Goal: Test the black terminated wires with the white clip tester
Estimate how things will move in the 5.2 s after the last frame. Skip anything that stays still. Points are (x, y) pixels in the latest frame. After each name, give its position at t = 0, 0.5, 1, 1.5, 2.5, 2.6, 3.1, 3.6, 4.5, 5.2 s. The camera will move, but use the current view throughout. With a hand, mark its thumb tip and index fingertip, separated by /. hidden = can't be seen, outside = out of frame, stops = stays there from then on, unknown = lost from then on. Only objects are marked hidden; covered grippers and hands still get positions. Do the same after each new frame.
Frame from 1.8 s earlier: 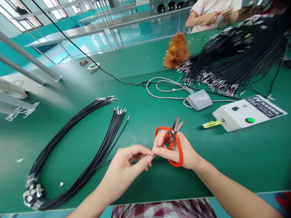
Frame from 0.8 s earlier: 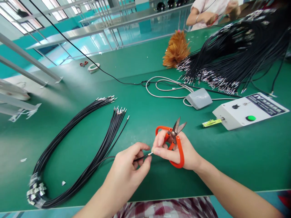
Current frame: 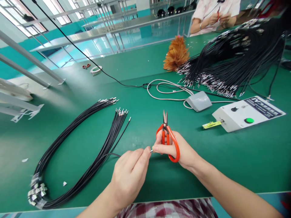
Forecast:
red-handled scissors: (167, 137) (168, 142) (160, 156) (160, 158) (160, 157) (161, 157) (166, 142) (166, 144) (172, 149) (169, 158)
black terminated wire: (102, 159) (93, 178) (86, 181) (86, 182) (87, 183) (88, 183) (88, 183) (93, 179) (98, 175) (97, 180)
left hand: (145, 157)/(152, 152) (144, 158)/(147, 156) (140, 157)/(142, 155) (140, 159)/(140, 160) (139, 159)/(141, 157) (139, 159)/(142, 157) (145, 160)/(145, 161) (152, 162)/(150, 170) (157, 161)/(151, 169) (154, 162)/(151, 172)
right hand: (150, 152)/(159, 145) (150, 149)/(157, 143) (153, 154)/(166, 156) (160, 154)/(170, 159) (157, 154)/(168, 157) (160, 152)/(169, 156) (147, 154)/(155, 148) (149, 152)/(153, 149) (155, 155)/(159, 151) (154, 163)/(159, 159)

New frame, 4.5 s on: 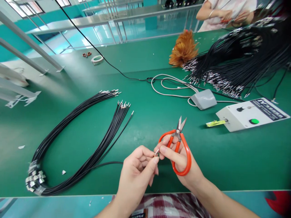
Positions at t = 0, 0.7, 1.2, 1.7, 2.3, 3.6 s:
red-handled scissors: (178, 144) (174, 152) (175, 151) (174, 148) (172, 145) (173, 167)
black terminated wire: (101, 165) (100, 170) (98, 169) (98, 170) (99, 171) (96, 172)
left hand: (162, 155)/(155, 162) (158, 155)/(155, 165) (156, 155)/(157, 163) (156, 156)/(156, 163) (155, 155)/(154, 162) (152, 151)/(148, 158)
right hand: (160, 148)/(163, 145) (159, 156)/(162, 153) (159, 151)/(163, 149) (156, 150)/(162, 148) (154, 148)/(158, 146) (157, 172)/(179, 173)

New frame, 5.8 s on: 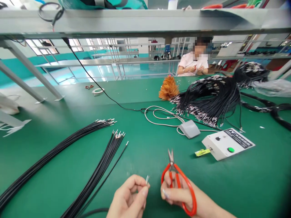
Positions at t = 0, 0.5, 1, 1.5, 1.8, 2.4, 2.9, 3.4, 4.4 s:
red-handled scissors: (176, 180) (161, 159) (177, 179) (177, 180) (175, 179) (176, 181) (177, 184) (177, 187) (183, 193)
black terminated wire: (94, 209) (85, 216) (98, 212) (156, 186) (155, 185) (111, 206) (105, 207) (98, 209) (99, 208)
right hand: (164, 197)/(168, 187) (149, 162)/(152, 161) (158, 185)/(166, 184) (159, 184)/(165, 183) (159, 181)/(165, 182) (158, 181)/(165, 182) (158, 182)/(166, 184) (157, 187)/(166, 187) (171, 185)/(168, 198)

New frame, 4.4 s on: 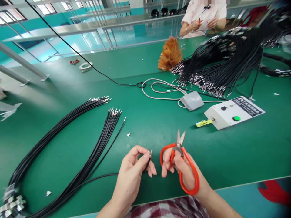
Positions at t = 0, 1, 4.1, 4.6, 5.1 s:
red-handled scissors: (181, 160) (172, 191) (168, 165) (191, 177) (192, 183)
right hand: (168, 155)/(165, 165) (161, 175)/(170, 210) (169, 171)/(171, 169) (187, 189)/(199, 179) (185, 201)/(202, 188)

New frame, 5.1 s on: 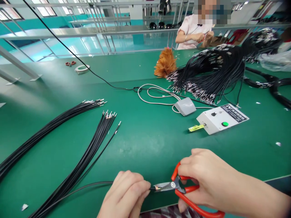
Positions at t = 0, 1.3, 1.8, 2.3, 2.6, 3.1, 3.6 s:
red-handled scissors: (184, 189) (183, 163) (172, 166) (161, 152) (134, 120) (134, 122) (124, 109)
black terminated wire: hidden hidden hidden (65, 204) (73, 161) hidden hidden
black terminated wire: (95, 162) (95, 162) (95, 162) (95, 162) (109, 145) (104, 167) (112, 150)
right hand: (177, 208)/(194, 194) (170, 173)/(185, 173) (154, 187)/(164, 179) (147, 154)/(146, 153) (125, 122)/(127, 124) (121, 124)/(122, 125) (111, 106)/(116, 109)

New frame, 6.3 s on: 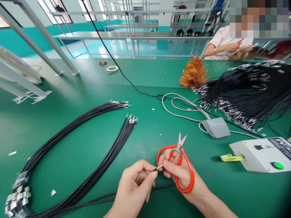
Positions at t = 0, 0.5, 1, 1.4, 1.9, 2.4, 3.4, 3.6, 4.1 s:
red-handled scissors: (178, 160) (174, 167) (175, 171) (180, 165) (179, 175) (179, 170) (182, 170) (185, 169) (189, 174)
black terminated wire: (101, 197) (102, 203) (102, 204) (106, 200) (104, 202) (105, 194) (107, 192) (107, 197) (99, 210)
left hand: (159, 171)/(155, 177) (158, 171)/(153, 179) (154, 167)/(151, 177) (157, 174)/(153, 180) (154, 172)/(157, 174) (152, 173)/(157, 176) (154, 173)/(158, 173) (155, 175)/(159, 177) (159, 174)/(159, 182)
right hand: (163, 162)/(166, 161) (161, 163)/(161, 164) (160, 169)/(162, 167) (164, 162)/(167, 164) (160, 172)/(165, 171) (164, 170)/(167, 167) (163, 169)/(168, 167) (164, 167)/(172, 166) (165, 173)/(176, 173)

